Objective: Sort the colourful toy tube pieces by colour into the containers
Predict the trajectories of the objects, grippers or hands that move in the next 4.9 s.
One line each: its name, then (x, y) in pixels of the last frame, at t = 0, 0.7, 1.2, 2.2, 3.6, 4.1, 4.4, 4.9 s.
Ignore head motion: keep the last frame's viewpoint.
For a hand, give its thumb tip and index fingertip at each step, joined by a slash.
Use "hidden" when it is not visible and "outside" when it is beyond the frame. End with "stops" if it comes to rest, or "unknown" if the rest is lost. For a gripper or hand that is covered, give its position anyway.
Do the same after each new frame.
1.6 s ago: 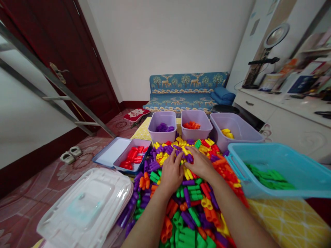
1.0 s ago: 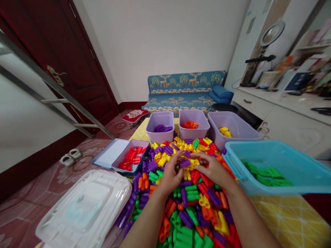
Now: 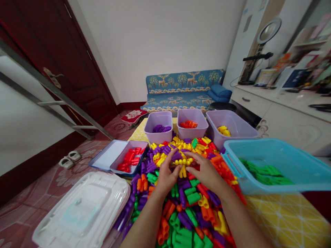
yellow tube piece: (186, 161) (187, 158) (219, 125) hidden hidden hidden hidden hidden
yellow tube piece: hidden hidden hidden hidden (194, 160) (191, 163) (192, 163) (237, 131)
left hand: (182, 165)/(178, 149) (182, 163)/(180, 156) (180, 162)/(181, 158) (182, 164)/(182, 155) (185, 167)/(185, 161) (187, 175)/(187, 164) (184, 166)/(183, 163) (180, 163)/(182, 158)
right hand: (188, 167)/(183, 153) (190, 159)/(189, 154) (223, 143)/(223, 139) (185, 165)/(180, 156) (194, 161)/(190, 154) (192, 168)/(187, 159) (193, 164)/(191, 160) (213, 144)/(215, 137)

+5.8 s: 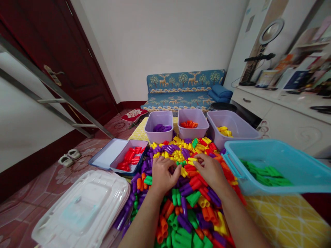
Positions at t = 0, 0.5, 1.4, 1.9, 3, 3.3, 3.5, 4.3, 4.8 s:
yellow tube piece: hidden (185, 163) (188, 165) (187, 163) (184, 158) (190, 162) (216, 124) (222, 128) (222, 128)
left hand: (180, 166)/(177, 171) (183, 168)/(183, 165) (181, 169)/(184, 163) (181, 171)/(183, 157) (182, 166)/(186, 156) (178, 162)/(183, 158) (177, 161)/(182, 159) (180, 168)/(180, 159) (176, 161)/(176, 156)
right hand: (195, 162)/(193, 159) (187, 169)/(182, 159) (188, 171)/(182, 157) (187, 170)/(183, 155) (186, 165)/(184, 161) (191, 163)/(190, 165) (212, 146)/(219, 132) (190, 164)/(186, 159) (188, 200)/(175, 184)

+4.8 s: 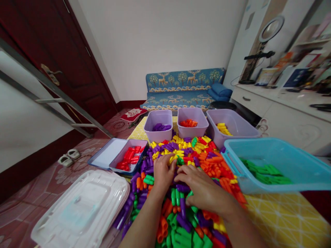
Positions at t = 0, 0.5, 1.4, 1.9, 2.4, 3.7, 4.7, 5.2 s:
purple tube piece: hidden hidden (188, 159) (172, 152) (164, 126) hidden hidden hidden
left hand: (175, 160)/(176, 155) (171, 157)/(174, 154) (180, 161)/(179, 151) (174, 157)/(170, 147) (166, 134)/(160, 119) (178, 139)/(176, 133) (182, 149)/(181, 143) (179, 158)/(181, 153)
right hand: (188, 199)/(175, 183) (190, 167)/(187, 160) (186, 161)/(184, 155) (188, 161)/(187, 154) (187, 163)/(185, 157) (181, 164)/(181, 165) (192, 153)/(192, 152) (193, 157)/(192, 153)

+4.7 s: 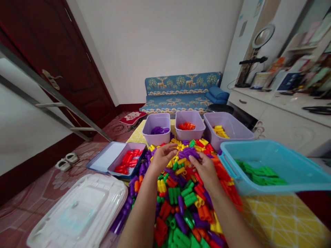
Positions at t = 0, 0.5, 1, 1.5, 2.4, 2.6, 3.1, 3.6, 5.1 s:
left hand: (179, 152)/(178, 146) (177, 161)/(178, 155) (178, 161)/(178, 154) (180, 163)/(182, 156) (181, 162)/(182, 158) (178, 158)/(182, 161) (177, 159)/(180, 157) (177, 157)/(180, 155) (155, 182)/(159, 167)
right hand: (189, 156)/(189, 154) (190, 159)/(189, 156) (191, 158)/(183, 148) (187, 163)/(181, 157) (181, 162)/(183, 160) (182, 163)/(183, 161) (182, 164)/(181, 158) (187, 157)/(185, 156) (187, 157)/(187, 151)

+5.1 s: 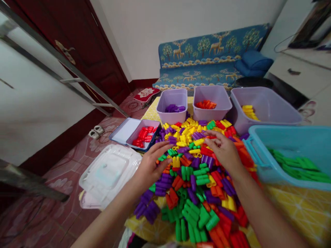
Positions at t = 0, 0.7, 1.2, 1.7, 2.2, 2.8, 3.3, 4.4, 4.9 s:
pile of colourful tube pieces: (194, 176) (199, 173) (201, 169) (199, 164) stops
left hand: (170, 159)/(175, 146) (169, 239)/(169, 205) (193, 219)/(200, 190) (207, 156)/(208, 138) (180, 155)/(184, 146) (133, 166)/(138, 160) (132, 168)/(138, 161) (136, 170)/(141, 165) (158, 212)/(160, 187)
right hand: (205, 139)/(205, 132) outside/(235, 219) (215, 224)/(202, 204) (207, 149)/(203, 137) (208, 149)/(211, 137) (141, 190)/(141, 188) (138, 182)/(139, 162) (149, 175)/(150, 176) (175, 168)/(176, 163)

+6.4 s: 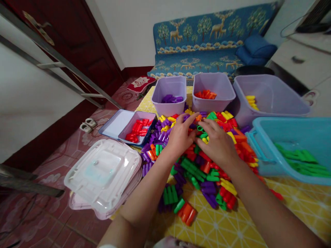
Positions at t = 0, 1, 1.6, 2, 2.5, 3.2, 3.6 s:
pile of colourful tube pieces: (197, 153) (195, 157) (193, 160) stops
left hand: (193, 130)/(199, 113) (187, 125)/(192, 119) (189, 126)/(191, 120) (194, 129)/(197, 126) (195, 127)/(195, 121) (188, 133)/(199, 122) (189, 133)/(195, 124)
right hand: (198, 136)/(197, 122) (203, 126)/(200, 111) (196, 126)/(194, 125) (201, 132)/(198, 125) (200, 129)/(201, 121) (200, 131)/(197, 126) (197, 136)/(192, 127)

